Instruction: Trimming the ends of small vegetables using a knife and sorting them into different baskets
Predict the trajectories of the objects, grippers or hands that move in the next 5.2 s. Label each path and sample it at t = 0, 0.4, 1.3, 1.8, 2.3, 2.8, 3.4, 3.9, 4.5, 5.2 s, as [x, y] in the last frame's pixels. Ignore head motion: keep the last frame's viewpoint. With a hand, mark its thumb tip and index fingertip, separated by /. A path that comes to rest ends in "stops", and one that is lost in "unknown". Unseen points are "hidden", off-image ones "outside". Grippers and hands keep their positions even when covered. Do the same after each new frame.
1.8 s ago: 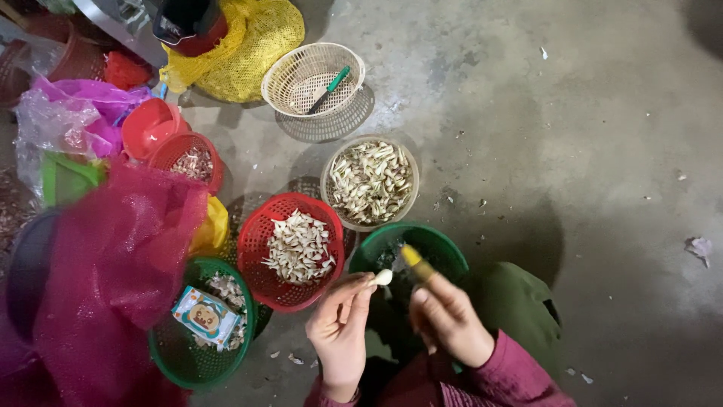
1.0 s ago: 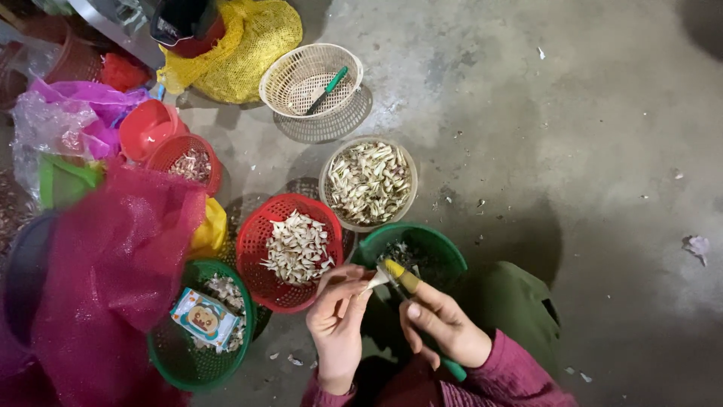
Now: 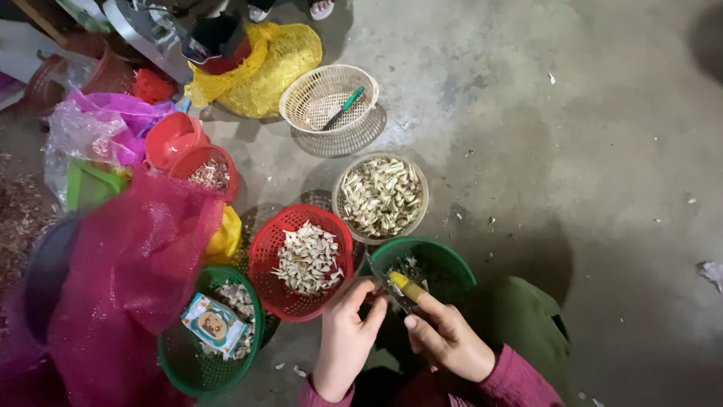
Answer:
green-handled knife: [404, 302] [402, 293] [405, 300] [434, 255] [400, 270] [392, 268] [394, 267] [409, 261] [392, 266] [391, 267]
small white shallot bulb: hidden hidden hidden [353, 175] [381, 240] [366, 253] [369, 254] [372, 236] [377, 241] [388, 236]
left hand: [381, 302]/[379, 288] [393, 310]/[392, 298] [368, 213]/[369, 198] [350, 182]/[351, 169] [378, 253]/[373, 234] [370, 267]/[361, 250] [374, 265]/[368, 250] [359, 248]/[363, 228] [360, 256]/[355, 233] [372, 261]/[370, 241]
right hand: [409, 322]/[396, 287] [410, 313]/[403, 280] [430, 339]/[413, 294] [440, 283]/[430, 231] [410, 292]/[395, 244] [403, 290]/[386, 247] [403, 286]/[388, 244] [416, 265]/[409, 217] [404, 286]/[392, 237] [399, 288]/[403, 224]

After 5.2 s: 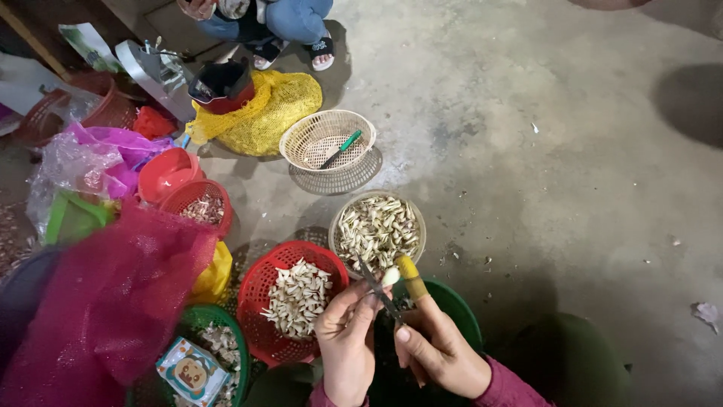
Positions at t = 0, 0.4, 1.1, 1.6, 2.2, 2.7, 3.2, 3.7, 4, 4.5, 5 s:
green-handled knife: [392, 310] [416, 297] [397, 310] [399, 311] [402, 311] [410, 311] [392, 321] [385, 333] [402, 330] [403, 332] [402, 313]
left hand: [372, 304]/[371, 283] [369, 302]/[370, 284] [372, 305]/[374, 287] [376, 305]/[375, 293] [373, 303]/[369, 288] [377, 293]/[378, 281] [375, 326]/[377, 312] [378, 252]/[381, 249] [369, 252]/[368, 243] [381, 237]/[382, 230] [374, 238]/[374, 235]
right hand: [400, 332]/[403, 266] [424, 313]/[409, 268] [406, 333]/[404, 271] [407, 337]/[407, 270] [409, 332]/[399, 277] [417, 328]/[407, 284] [397, 342]/[388, 302] [403, 358]/[383, 333] [415, 352]/[400, 313] [419, 358]/[399, 320] [415, 337]/[397, 296]

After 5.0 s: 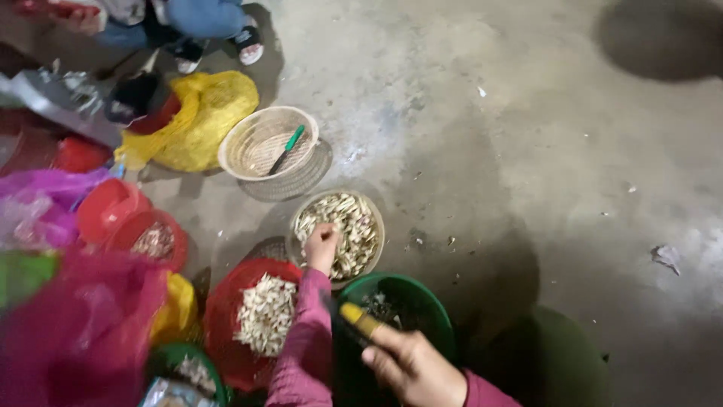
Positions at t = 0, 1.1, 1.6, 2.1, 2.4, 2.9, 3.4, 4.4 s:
green-handled knife: [355, 333] [361, 333] [347, 367] [350, 365] [347, 369] [358, 355] [363, 374] [367, 360]
small white shallot bulb: hidden [283, 322] [323, 323] [333, 339] [331, 346] [335, 349] [346, 340] [347, 326]
small white shallot bulb: hidden hidden hidden [292, 350] [293, 357] [293, 362] [299, 364] [304, 362]
left hand: [337, 233]/[336, 230] [305, 334]/[310, 314] [326, 337]/[326, 321] [327, 358]/[323, 344] [326, 363]/[322, 353] [330, 364]/[331, 350] [336, 362]/[335, 344] [334, 352]/[332, 343]
right hand: [372, 357]/[349, 316] [371, 352]/[351, 310] [357, 391]/[348, 334] [361, 395]/[346, 339] [359, 398]/[343, 347] [368, 377]/[351, 326] [370, 385]/[345, 331] [369, 373]/[353, 311]

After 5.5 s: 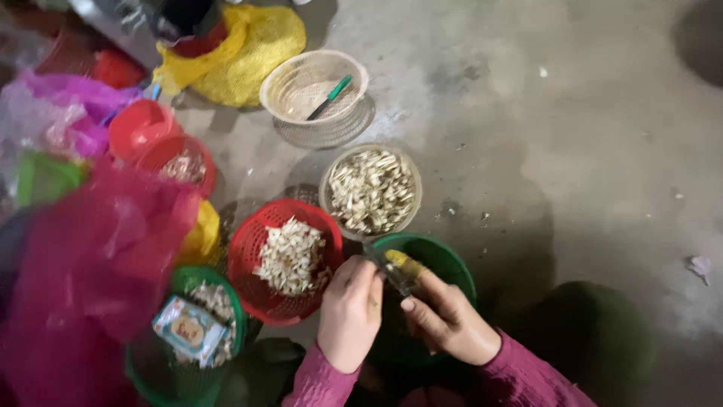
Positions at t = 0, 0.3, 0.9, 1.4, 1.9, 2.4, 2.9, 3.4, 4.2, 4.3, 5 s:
green-handled knife: [401, 284] [402, 284] [387, 309] [387, 298] [389, 293] [390, 287] [407, 278] [389, 290] [393, 284] [395, 280] [417, 256]
small white shallot bulb: hidden hidden [355, 277] [374, 269] [376, 268] [378, 268] [376, 262] [384, 260] [373, 271] [370, 266] [384, 259]
left hand: [378, 281]/[379, 264] [314, 268]/[318, 256] [326, 270]/[323, 216] [370, 278]/[365, 265] [373, 283]/[364, 272] [375, 284]/[369, 268] [367, 273]/[371, 259] [371, 278]/[377, 256] [372, 281]/[373, 273] [372, 275]/[375, 262] [368, 270]/[379, 255]
right hand: [407, 305]/[395, 262] [409, 297]/[397, 261] [392, 310]/[367, 271] [396, 318]/[387, 256] [397, 315]/[385, 262] [398, 311]/[387, 264] [416, 296]/[403, 249] [400, 313]/[398, 251] [403, 307]/[387, 268] [407, 300]/[392, 264] [426, 282]/[419, 246]

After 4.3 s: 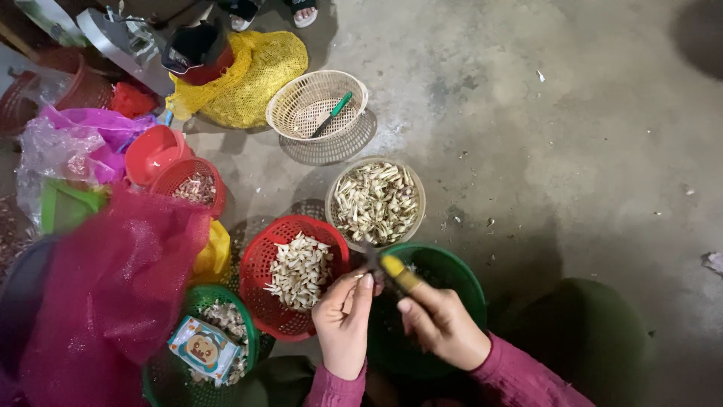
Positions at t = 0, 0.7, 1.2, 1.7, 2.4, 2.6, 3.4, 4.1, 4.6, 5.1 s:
green-handled knife: [393, 287] [414, 263] [417, 268] [397, 289] [394, 294] [394, 292] [412, 277] [422, 267] [394, 289] [400, 289]
small white shallot bulb: [368, 275] [381, 268] [381, 268] [379, 266] [380, 269] [380, 270] [383, 271] [381, 268] [375, 276] [387, 267]
right hand: [405, 307]/[390, 272] [423, 289]/[416, 253] [424, 288]/[414, 244] [408, 307]/[393, 265] [402, 310]/[393, 256] [404, 310]/[391, 261] [423, 289]/[397, 258] [426, 280]/[420, 236] [402, 314]/[389, 280] [410, 307]/[398, 256]

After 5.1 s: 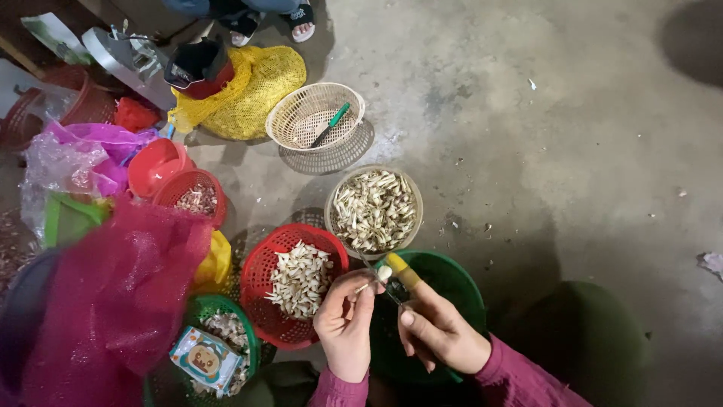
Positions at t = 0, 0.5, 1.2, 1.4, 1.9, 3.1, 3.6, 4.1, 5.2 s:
green-handled knife: [396, 296] [392, 301] [400, 302] [404, 309] [379, 318] [392, 313] [408, 299] [383, 325] [381, 310]
small white shallot bulb: [383, 275] [382, 274] [382, 276] [380, 287] [367, 294] [372, 296] [365, 294] hidden hidden
left hand: [372, 294]/[369, 282] [367, 288]/[364, 277] [376, 293]/[370, 280] [371, 298]/[364, 285] [359, 308]/[355, 294] [375, 312]/[366, 305] [358, 305]/[353, 297] [365, 323]/[365, 307] [348, 237]/[346, 234]
right hand: [406, 314]/[393, 264] [404, 320]/[394, 267] [408, 321]/[398, 268] [413, 322]/[396, 276] [388, 340]/[380, 281] [399, 335]/[385, 296] [413, 307]/[406, 271] [395, 345]/[383, 300] [402, 346]/[388, 302]

